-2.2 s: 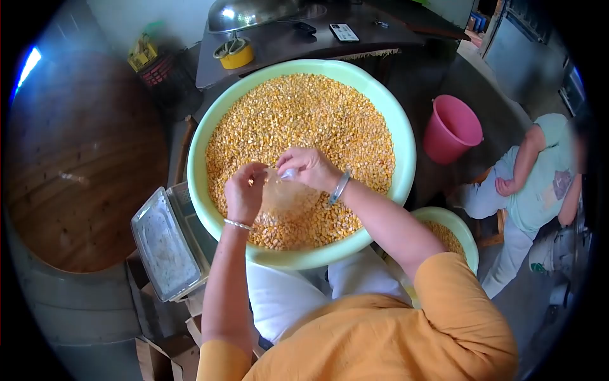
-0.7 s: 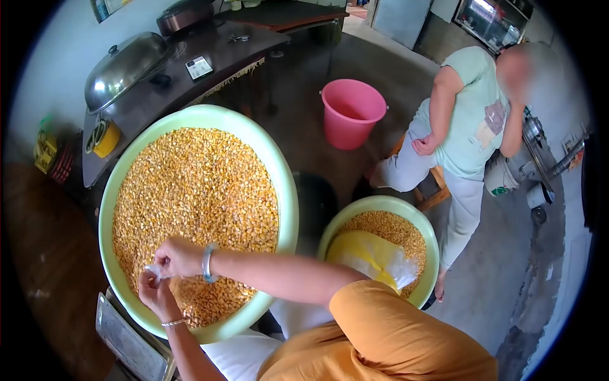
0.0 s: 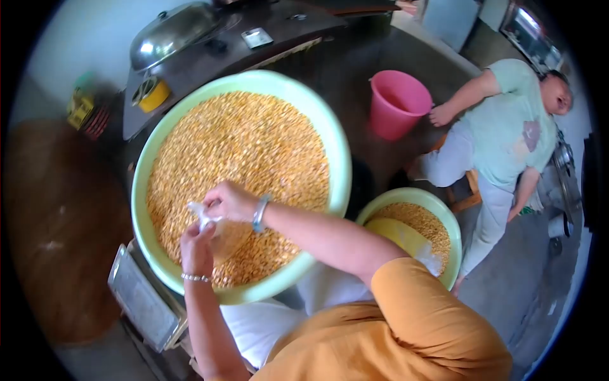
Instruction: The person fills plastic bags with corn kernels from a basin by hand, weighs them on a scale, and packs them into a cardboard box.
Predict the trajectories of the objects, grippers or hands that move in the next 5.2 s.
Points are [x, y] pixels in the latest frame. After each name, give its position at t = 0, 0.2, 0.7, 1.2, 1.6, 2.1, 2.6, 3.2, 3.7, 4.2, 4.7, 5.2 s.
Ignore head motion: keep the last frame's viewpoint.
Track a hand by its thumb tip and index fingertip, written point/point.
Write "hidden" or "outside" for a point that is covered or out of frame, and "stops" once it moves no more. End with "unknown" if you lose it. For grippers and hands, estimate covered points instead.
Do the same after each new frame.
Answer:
clear plastic bag of corn kernels: [225, 234] [223, 233] [227, 233] [233, 239] [228, 228] [220, 229] [203, 247] [169, 261] [148, 357] outside [249, 373] [256, 360]
left hand: [212, 224]/[213, 219] [210, 225]/[203, 222] [222, 233]/[220, 233] [217, 224]/[212, 215] [220, 233]/[216, 233] [199, 224]/[202, 224] [180, 234]/[185, 233] [141, 250]/[143, 246] [126, 355]/[127, 349] outside [240, 379]/[242, 379] [262, 359]/[263, 359]
right hand: [208, 216]/[206, 210] [203, 215]/[200, 210] [207, 216]/[206, 213] [209, 215]/[209, 215] [217, 188]/[215, 190] [227, 188]/[229, 191] [214, 215]/[213, 215] [234, 208]/[239, 211] [235, 207]/[237, 203] [239, 196]/[243, 195] stops

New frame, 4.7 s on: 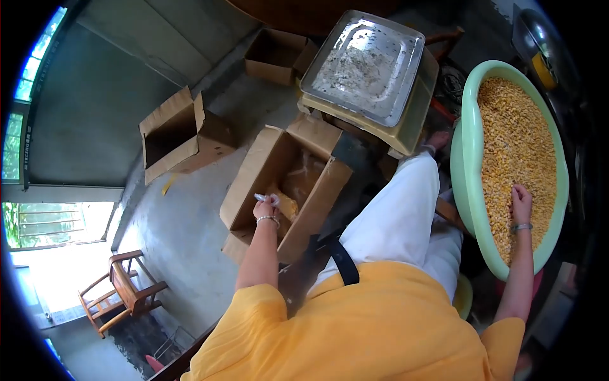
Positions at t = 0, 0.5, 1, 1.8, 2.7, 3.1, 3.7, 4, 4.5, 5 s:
empty clear plastic bag: hidden hidden hidden hidden hidden [437, 333] [452, 344] [495, 337] [551, 248] [534, 155]
left hand: [269, 195]/[269, 196] [294, 207]/[291, 207] [297, 216]/[300, 215] [340, 170]/[343, 167] [507, 243]/[510, 242] [507, 243]/[510, 243] [506, 242]/[509, 242] [507, 245]/[509, 245] [537, 235]/[550, 220] [526, 164]/[522, 164]
right hand: [513, 188]/[512, 188] [513, 190]/[512, 188] [510, 199]/[510, 197] [517, 219]/[515, 212] [438, 318]/[446, 319] [445, 326]/[449, 323] [464, 339]/[463, 337] [507, 338]/[506, 336] [570, 239]/[566, 231] [554, 185]/[553, 180]

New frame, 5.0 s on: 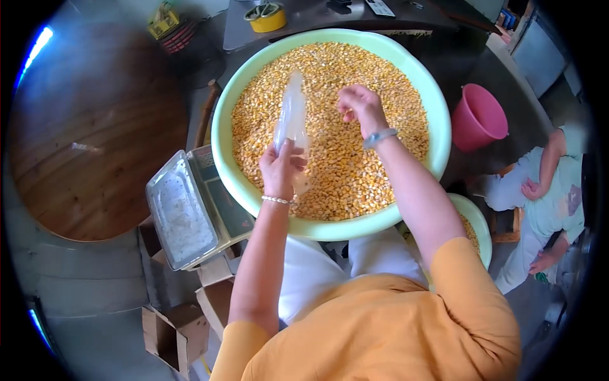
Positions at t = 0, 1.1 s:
empty clear plastic bag: [291, 122] [310, 119]
left hand: [292, 141]/[293, 144] [280, 140]/[286, 134]
right hand: [342, 94]/[341, 89] [328, 112]/[329, 121]

